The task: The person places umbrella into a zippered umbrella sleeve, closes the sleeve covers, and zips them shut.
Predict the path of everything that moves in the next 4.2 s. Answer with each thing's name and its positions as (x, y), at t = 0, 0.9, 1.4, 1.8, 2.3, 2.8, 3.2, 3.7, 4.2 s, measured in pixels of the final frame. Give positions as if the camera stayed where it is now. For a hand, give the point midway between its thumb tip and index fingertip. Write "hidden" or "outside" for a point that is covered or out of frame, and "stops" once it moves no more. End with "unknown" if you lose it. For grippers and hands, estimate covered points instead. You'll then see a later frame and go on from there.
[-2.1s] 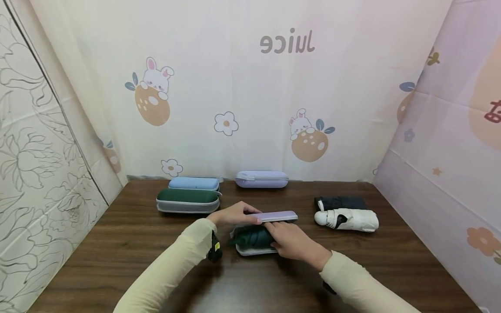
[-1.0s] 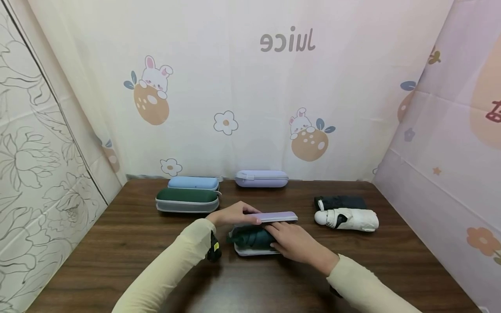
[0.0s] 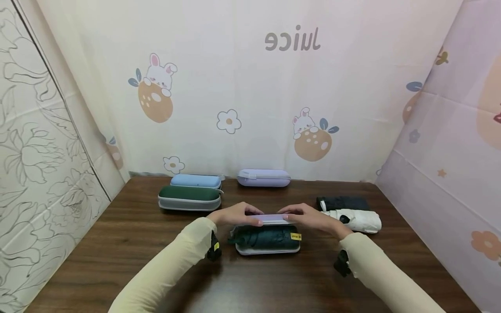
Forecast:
left hand: (270, 221) (239, 243) (261, 240) (262, 231) (265, 234) (261, 240) (256, 241) (260, 240) (272, 241)
right hand: (289, 216) (290, 218) (291, 217) (290, 219) (290, 228) (291, 235) (290, 241) (288, 243) (289, 229)

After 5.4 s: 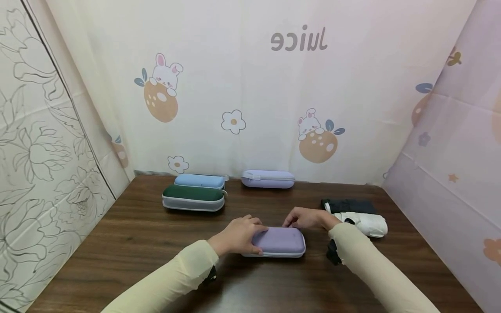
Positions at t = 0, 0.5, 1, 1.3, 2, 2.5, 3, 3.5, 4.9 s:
left hand: (274, 242) (274, 242) (261, 241) stops
right hand: (295, 230) (298, 227) (283, 241) (282, 241) (273, 227) (269, 228) (270, 228) (275, 232) (302, 228)

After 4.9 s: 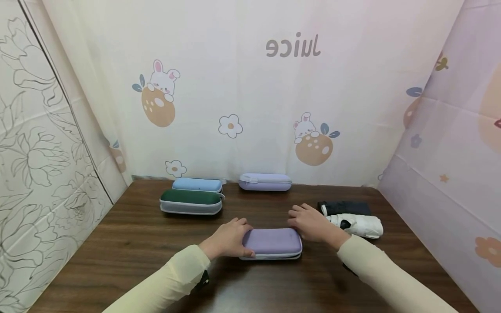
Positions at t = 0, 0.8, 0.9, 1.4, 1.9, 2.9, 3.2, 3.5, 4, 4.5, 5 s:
purple zippered umbrella case: (269, 243) (270, 246) (270, 246) (268, 249) (266, 250) (266, 251) (267, 254) (269, 256) stops
left hand: (261, 244) (261, 244) (260, 244) (264, 249) (285, 247) (284, 248) (282, 244) (280, 247) (280, 248) (279, 248) (278, 251)
right hand: (299, 229) (310, 246) (311, 249) (308, 243) (299, 228) (307, 244) (298, 231) (289, 226) (295, 235) (297, 250) (294, 246)

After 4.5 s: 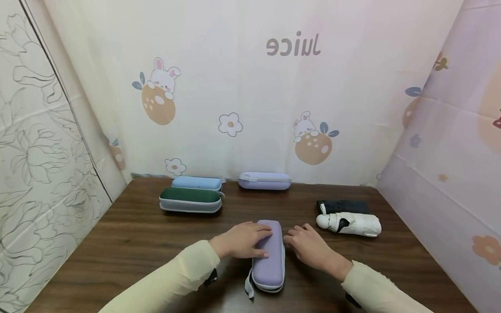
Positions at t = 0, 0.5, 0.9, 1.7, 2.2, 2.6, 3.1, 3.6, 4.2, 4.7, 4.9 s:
purple zippered umbrella case: (268, 254) (270, 254) (273, 256) (269, 255) (261, 247) (262, 246) (262, 246) (261, 245) stops
left hand: (279, 246) (277, 249) (278, 253) (269, 248) (259, 246) (259, 246) (259, 246) (259, 245) (252, 244) (241, 243) (242, 241)
right hand: (296, 247) (293, 244) (293, 244) (294, 246) (302, 244) (304, 250) (305, 259) (297, 271) (298, 256) (291, 248) (292, 243)

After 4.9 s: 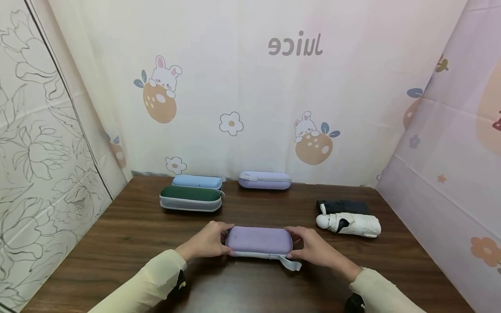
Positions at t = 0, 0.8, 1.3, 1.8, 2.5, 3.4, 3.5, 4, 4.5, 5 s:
purple zippered umbrella case: (259, 242) (266, 197) stops
green zippered umbrella case: (191, 198) (191, 198) (191, 198) (191, 198) (191, 198) (191, 199) (191, 200) (192, 200) (192, 206) (198, 210)
left hand: (243, 240) (252, 196) (253, 196) (254, 195) (218, 188) (192, 197) (192, 197) (193, 198) (193, 200) (201, 200)
right hand: (292, 243) (298, 197) (296, 196) (296, 197) (311, 202) (353, 224) stops

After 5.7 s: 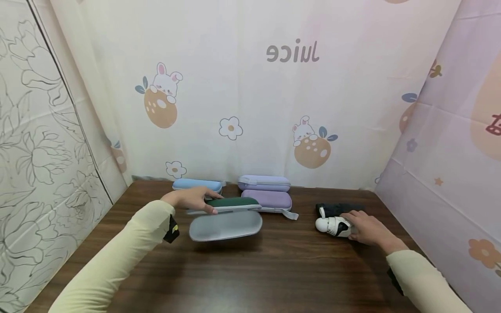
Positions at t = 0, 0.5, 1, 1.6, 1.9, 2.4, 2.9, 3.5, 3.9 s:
green zippered umbrella case: (225, 218) (245, 226) (257, 229) (257, 228) (256, 227) (256, 227) (259, 228) stops
white folded umbrella: (348, 227) (348, 227) (348, 228) (348, 227) (347, 228) (335, 234) (312, 238) (289, 234) (279, 237)
left hand: (227, 206) (249, 213) (260, 216) (261, 216) (260, 216) (261, 215) (264, 214) stops
right hand: (354, 229) (354, 229) (355, 229) (355, 228) (356, 229) (346, 234) (322, 239) (298, 234) (288, 234)

